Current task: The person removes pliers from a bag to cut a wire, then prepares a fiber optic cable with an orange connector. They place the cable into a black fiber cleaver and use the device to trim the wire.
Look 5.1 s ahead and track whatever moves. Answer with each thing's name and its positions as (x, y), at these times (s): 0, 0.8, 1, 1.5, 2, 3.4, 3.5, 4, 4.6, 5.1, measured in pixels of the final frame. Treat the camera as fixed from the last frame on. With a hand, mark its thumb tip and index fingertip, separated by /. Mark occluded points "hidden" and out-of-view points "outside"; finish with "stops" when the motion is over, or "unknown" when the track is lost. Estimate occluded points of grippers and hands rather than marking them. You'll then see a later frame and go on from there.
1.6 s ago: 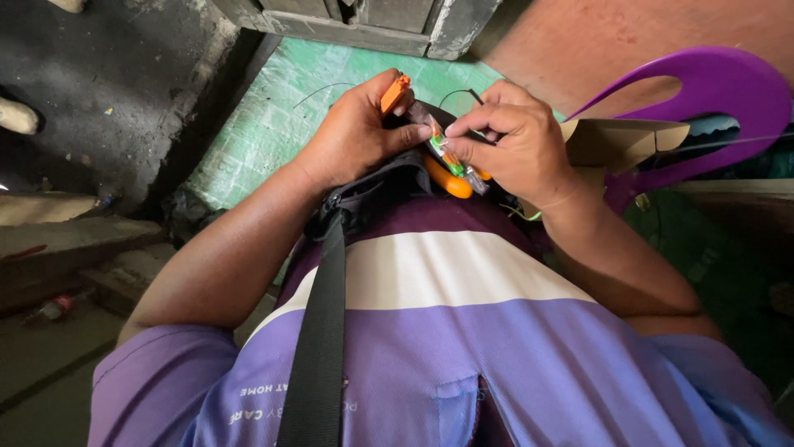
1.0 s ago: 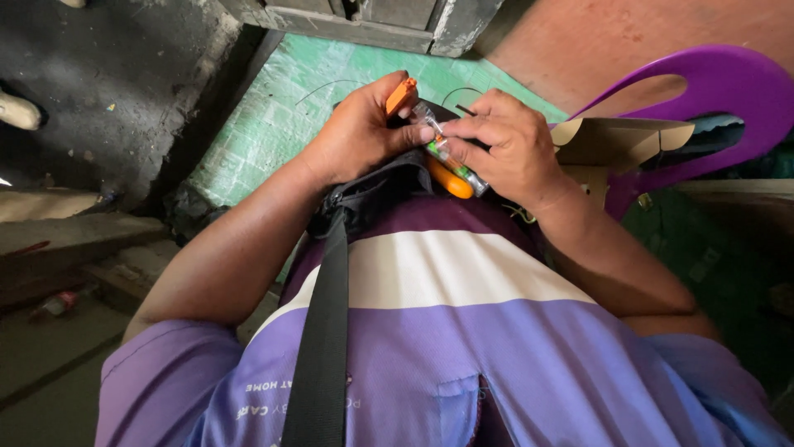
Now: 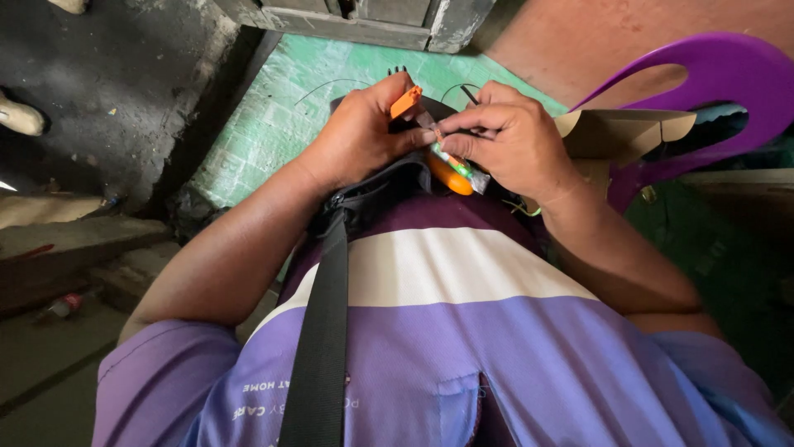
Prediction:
long orange plastic fiber guide: (404, 102) (396, 96) (397, 95) (405, 93) (448, 70) (493, 130) (490, 106) (419, 68) (364, 116) (354, 107)
clear packet with green connector: (454, 159) (444, 178) (445, 177) (441, 176) (455, 156) (472, 175) (481, 178) (457, 166) stops
small orange connector cap: (438, 134) (433, 143) (435, 143) (480, 153) (519, 128) (537, 112) (538, 110) (498, 118) (423, 116) (414, 99)
thin black fiber optic cable: (471, 96) (473, 114) (475, 114) (513, 101) (551, 89) (575, 80) (578, 80) (539, 86) (476, 85) (463, 77)
left hand: (434, 139)/(414, 117) (430, 124)/(407, 116) (431, 126)/(411, 116) (436, 132)/(411, 111) (454, 124)/(449, 82) (473, 163)/(478, 124) (473, 163)/(475, 106) (430, 72)/(439, 79) (410, 108)/(426, 119) (405, 100)/(422, 100)
right hand: (444, 148)/(447, 124) (445, 165)/(445, 143) (440, 158)/(446, 139) (479, 158)/(482, 143) (517, 140)/(524, 132) (532, 125)/(541, 116) (536, 123)/(545, 113) (499, 131)/(502, 119) (423, 125)/(429, 100) (415, 111)/(426, 86)

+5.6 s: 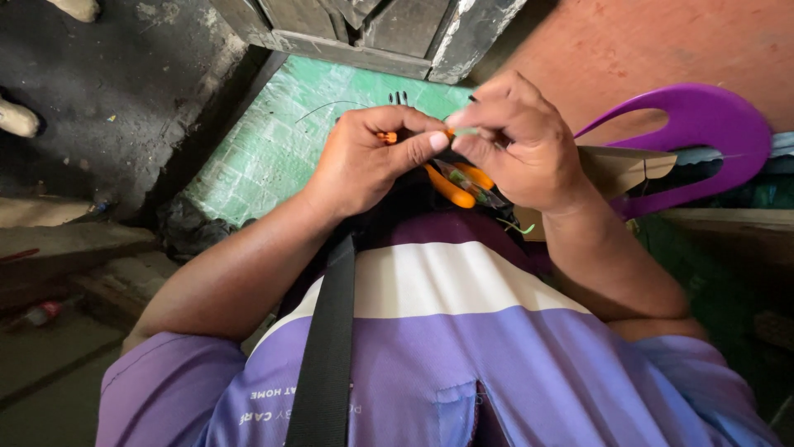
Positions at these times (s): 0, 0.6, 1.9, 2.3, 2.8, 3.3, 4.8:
long orange plastic fiber guide: (387, 137) (377, 147) (381, 154) (381, 156) (379, 155) (384, 153) (401, 165)
small orange connector cap: (449, 133) (441, 151) (445, 153) (444, 156) (442, 154) (445, 155) (456, 166)
thin black fiber optic cable: (474, 99) (459, 152) (447, 161) (449, 161) (446, 162) (466, 163) (456, 171)
left hand: (441, 141)/(442, 136) (434, 160)/(433, 147) (441, 163)/(435, 153) (440, 167)/(437, 148) (438, 158)/(434, 147) (440, 159)/(438, 148) (451, 169)/(449, 158)
right hand: (448, 143)/(450, 127) (477, 168)/(466, 152) (462, 169)/(447, 144) (465, 162)/(455, 160) (461, 169)/(456, 164) (480, 163)/(466, 165) (463, 171)/(458, 168)

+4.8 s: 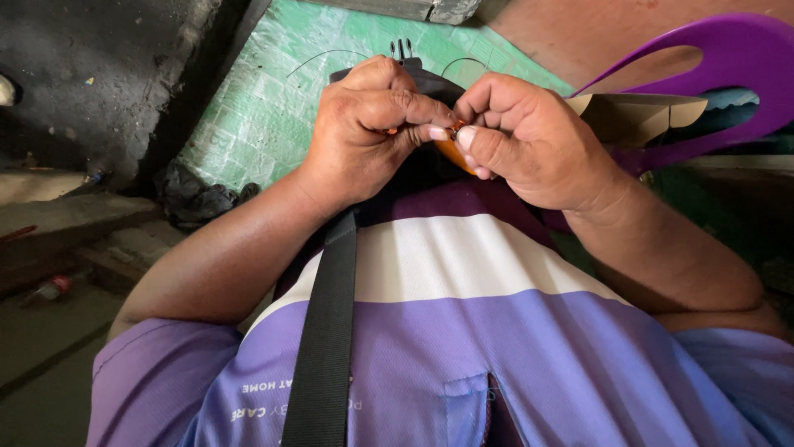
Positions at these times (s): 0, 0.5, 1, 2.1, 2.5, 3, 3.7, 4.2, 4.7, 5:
long orange plastic fiber guide: (391, 130) (389, 138) (389, 138) (390, 145) (390, 141) (396, 152) (397, 147) (397, 145) (398, 143) (387, 131)
left hand: (449, 133)/(446, 120) (447, 140)/(445, 127) (451, 138)/(444, 124) (452, 135)/(445, 124) (457, 138)/(449, 122) (455, 137)/(450, 133) (454, 126)/(452, 119) (459, 145)/(453, 129) (457, 145)/(454, 134) (452, 138)/(444, 126)

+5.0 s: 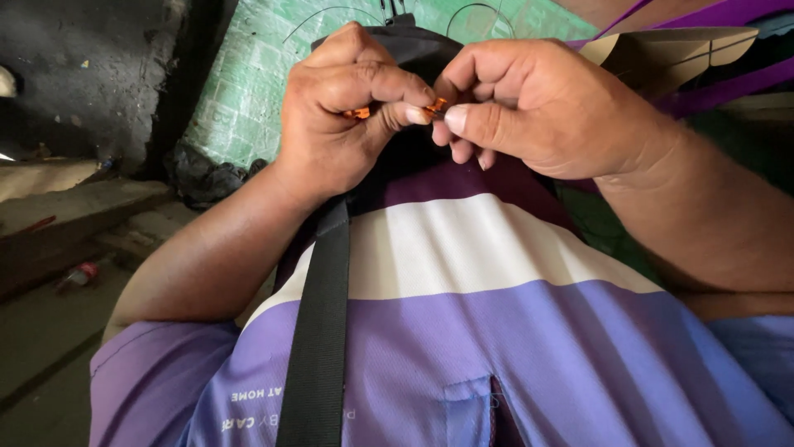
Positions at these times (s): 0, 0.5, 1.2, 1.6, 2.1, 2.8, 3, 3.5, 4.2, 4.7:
long orange plastic fiber guide: (359, 113) (365, 120) (361, 100) (366, 113) (364, 115) (356, 107) (359, 109) (369, 121) (372, 125) (347, 113)
small orange connector cap: (435, 108) (439, 118) (448, 96) (446, 120) (438, 113) (427, 123) (432, 128) (444, 136) (444, 138) (429, 125)
thin black fiber optic cable: (440, 117) (440, 125) (431, 87) (442, 127) (441, 126) (434, 135) (433, 138) hidden hidden hidden
left hand: (434, 114)/(423, 101) (440, 124)/(428, 109) (436, 116)/(424, 59) (436, 125)/(434, 86) (433, 125)/(430, 106) (421, 133)/(417, 118) (426, 138)/(420, 125) (437, 156)/(430, 131) (441, 150)/(435, 131) (414, 143)/(410, 119)
right hand: (457, 117)/(436, 117) (446, 135)/(442, 128) (465, 110)/(446, 108) (457, 124)/(447, 120) (456, 124)/(434, 117) (453, 144)/(434, 130) (446, 143)/(430, 131) (458, 147)/(447, 143) (461, 140)/(447, 132) (448, 125)/(436, 114)

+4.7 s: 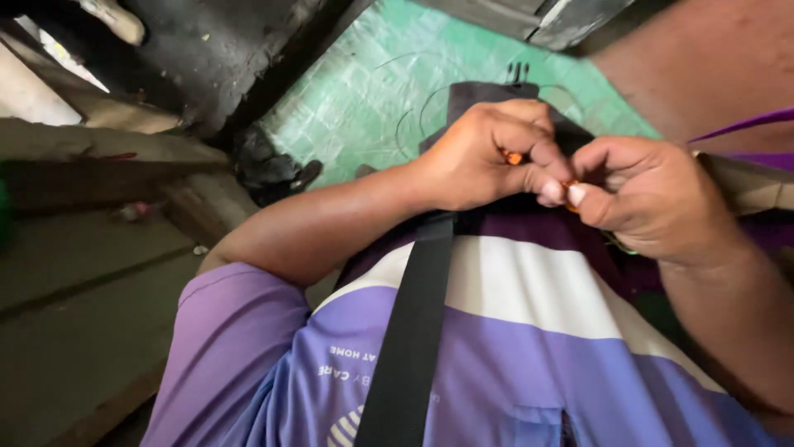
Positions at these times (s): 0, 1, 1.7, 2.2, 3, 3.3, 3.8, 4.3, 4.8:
long orange plastic fiber guide: (512, 158) (508, 163) (519, 163) (523, 170) (499, 129) (496, 145) (501, 156) (499, 134) (486, 119)
small orange connector cap: (568, 187) (563, 183) (587, 183) (584, 163) (580, 128) (574, 142) (571, 156) (564, 137) (558, 120)
thin black fiber optic cable: hidden hidden hidden hidden (644, 154) (632, 166) (790, 226) (754, 131) (738, 143)
left hand: (560, 197)/(566, 178) (553, 202)/(556, 185) (571, 178)/(587, 159) (564, 194)/(580, 181) (558, 129)/(566, 135) (561, 149)/(570, 138) (562, 163)/(562, 157) (551, 127)/(541, 150) (539, 109)/(522, 138)
right hand: (577, 193)/(566, 181) (576, 191)/(563, 190) (593, 187)/(573, 185) (584, 196)/(571, 192) (581, 138)/(605, 128) (580, 151)/(603, 144) (579, 162)/(602, 150) (581, 128)/(588, 119) (560, 126)/(558, 117)

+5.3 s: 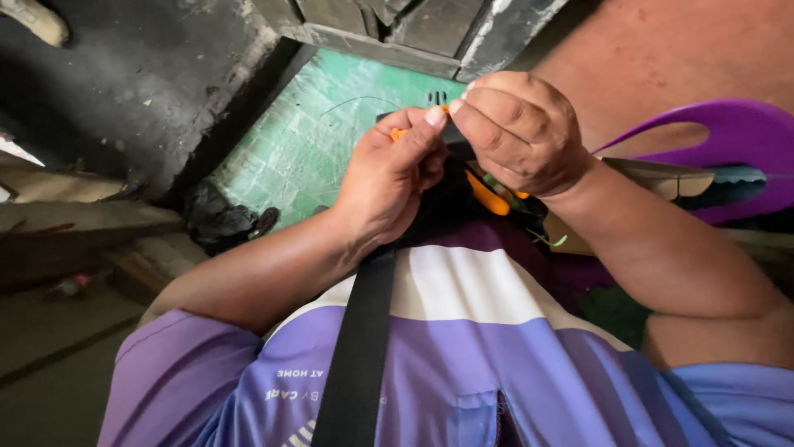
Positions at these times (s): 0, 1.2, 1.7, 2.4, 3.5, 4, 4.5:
long orange plastic fiber guide: (398, 134) (401, 139) (429, 156) (429, 172) (428, 179) (424, 172) (423, 170)
small orange connector cap: (445, 109) (455, 120) (487, 160) (480, 192) (475, 196) (472, 179) (473, 172)
thin black fiber optic cable: (620, 159) (470, 128) (505, 174) hidden hidden hidden hidden
left hand: (435, 116)/(434, 137) (444, 121)/(447, 134) (479, 161)/(485, 150) (477, 196)/(477, 184) (480, 197)/(477, 187) (480, 180)/(472, 174) (479, 177)/(470, 165)
right hand: (474, 118)/(452, 105) (473, 138)/(472, 121) (506, 149)/(493, 155) (499, 187)/(486, 191) (491, 195)/(486, 195) (486, 187)/(491, 183) (483, 180)/(503, 171)

